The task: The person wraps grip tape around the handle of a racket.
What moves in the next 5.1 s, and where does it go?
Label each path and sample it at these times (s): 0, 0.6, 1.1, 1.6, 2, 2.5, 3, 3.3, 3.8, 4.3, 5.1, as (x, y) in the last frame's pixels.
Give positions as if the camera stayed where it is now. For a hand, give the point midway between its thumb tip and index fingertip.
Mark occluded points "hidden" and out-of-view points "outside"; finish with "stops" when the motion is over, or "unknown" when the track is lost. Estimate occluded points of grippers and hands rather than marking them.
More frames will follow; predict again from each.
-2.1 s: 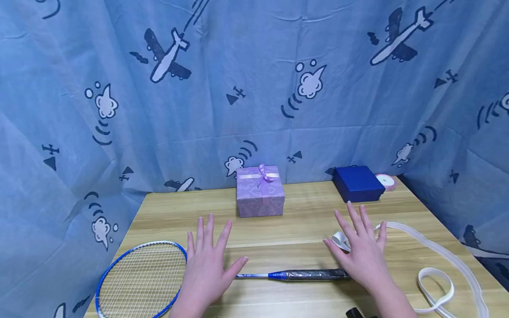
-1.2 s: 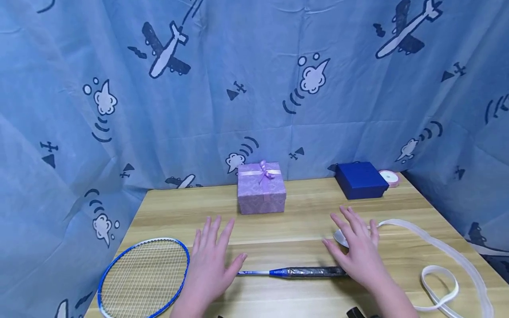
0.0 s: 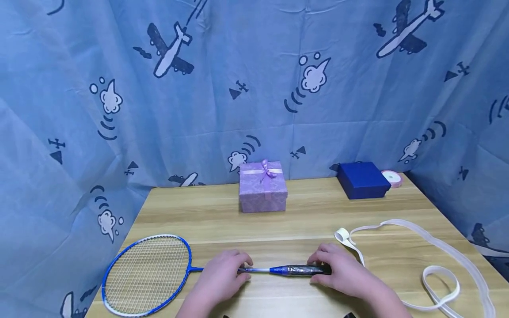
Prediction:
blue badminton racket: (199, 269) (201, 270) (201, 263) (198, 247) (196, 228) (198, 216) (208, 181) (205, 177) (209, 162) (211, 146) (223, 133)
left hand: (260, 271) (255, 272) (255, 266) (251, 255) (251, 241) (253, 230) (250, 221) (252, 206) (275, 207) stops
right hand: (317, 273) (318, 272) (319, 271) (320, 267) (320, 261) (322, 255) (324, 243) (321, 243) (316, 240) (306, 243) (352, 224)

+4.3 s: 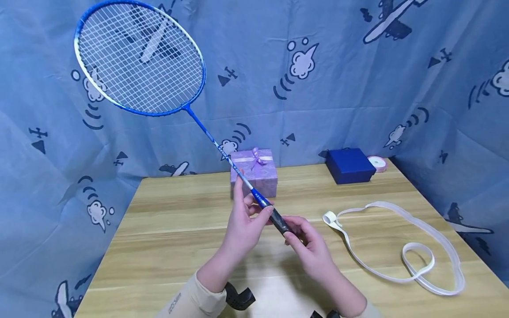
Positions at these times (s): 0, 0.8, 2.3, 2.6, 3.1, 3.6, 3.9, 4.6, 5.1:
blue badminton racket: (203, 128) (215, 115) (219, 114) (227, 113) (227, 110) (230, 109) (227, 107) (229, 106) (240, 102)
white grip tape strip: (418, 223) (414, 221) (377, 203) (369, 201) (368, 199) (364, 200) (363, 200) stops
left hand: (266, 188) (266, 187) (271, 190) (277, 192) (279, 194) (278, 194) (276, 192) (273, 190) (278, 196)
right hand: (293, 225) (338, 210) (304, 184) (296, 189) (279, 200) (286, 189) (282, 199) (291, 198) (289, 212)

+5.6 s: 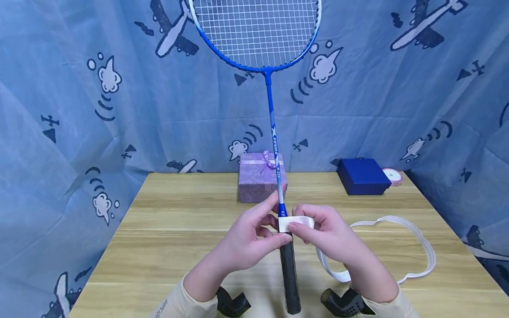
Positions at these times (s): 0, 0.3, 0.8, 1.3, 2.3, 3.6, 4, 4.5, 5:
blue badminton racket: (271, 106) (271, 107) (271, 110) (281, 112) (282, 113) (322, 96) (316, 100) (309, 100) (310, 101)
left hand: (297, 211) (298, 211) (298, 210) (300, 213) (299, 213) (307, 226) (305, 227) (303, 224) (304, 223)
right hand: (303, 231) (303, 232) (301, 228) (303, 232) (294, 224) (302, 212) (300, 209) (305, 214) (312, 214)

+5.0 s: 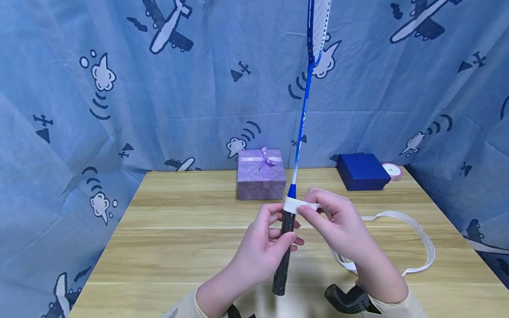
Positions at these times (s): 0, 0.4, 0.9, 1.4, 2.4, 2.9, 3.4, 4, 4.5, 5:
blue badminton racket: (306, 97) (304, 95) (301, 87) (318, 89) (277, 98) (285, 96) (292, 93) (326, 91) (309, 92) (313, 94)
left hand: (301, 221) (303, 220) (306, 221) (308, 225) (311, 234) (309, 237) (311, 236) (309, 230) (306, 224) (306, 223)

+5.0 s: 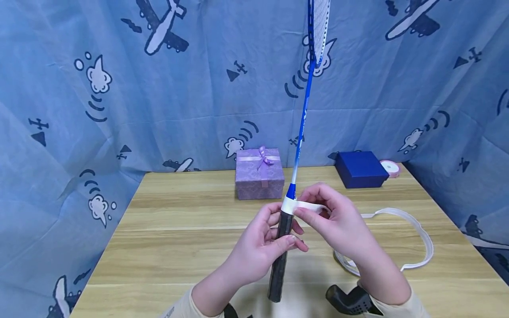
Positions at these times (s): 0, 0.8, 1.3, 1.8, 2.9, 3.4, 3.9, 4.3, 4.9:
blue badminton racket: (308, 93) (307, 93) (306, 91) (312, 85) (341, 99) (352, 98) (349, 95) (324, 94) (305, 92)

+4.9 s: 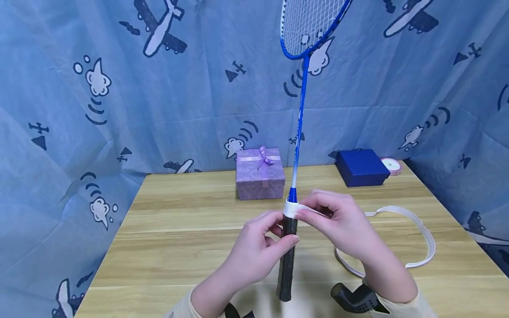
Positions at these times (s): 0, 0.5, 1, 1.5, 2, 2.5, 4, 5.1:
blue badminton racket: (304, 91) (311, 94) (307, 89) (298, 91) (325, 90) (300, 94) (287, 94) (302, 86)
left hand: (307, 230) (308, 233) (311, 238) (312, 242) (309, 238) (306, 234) stops

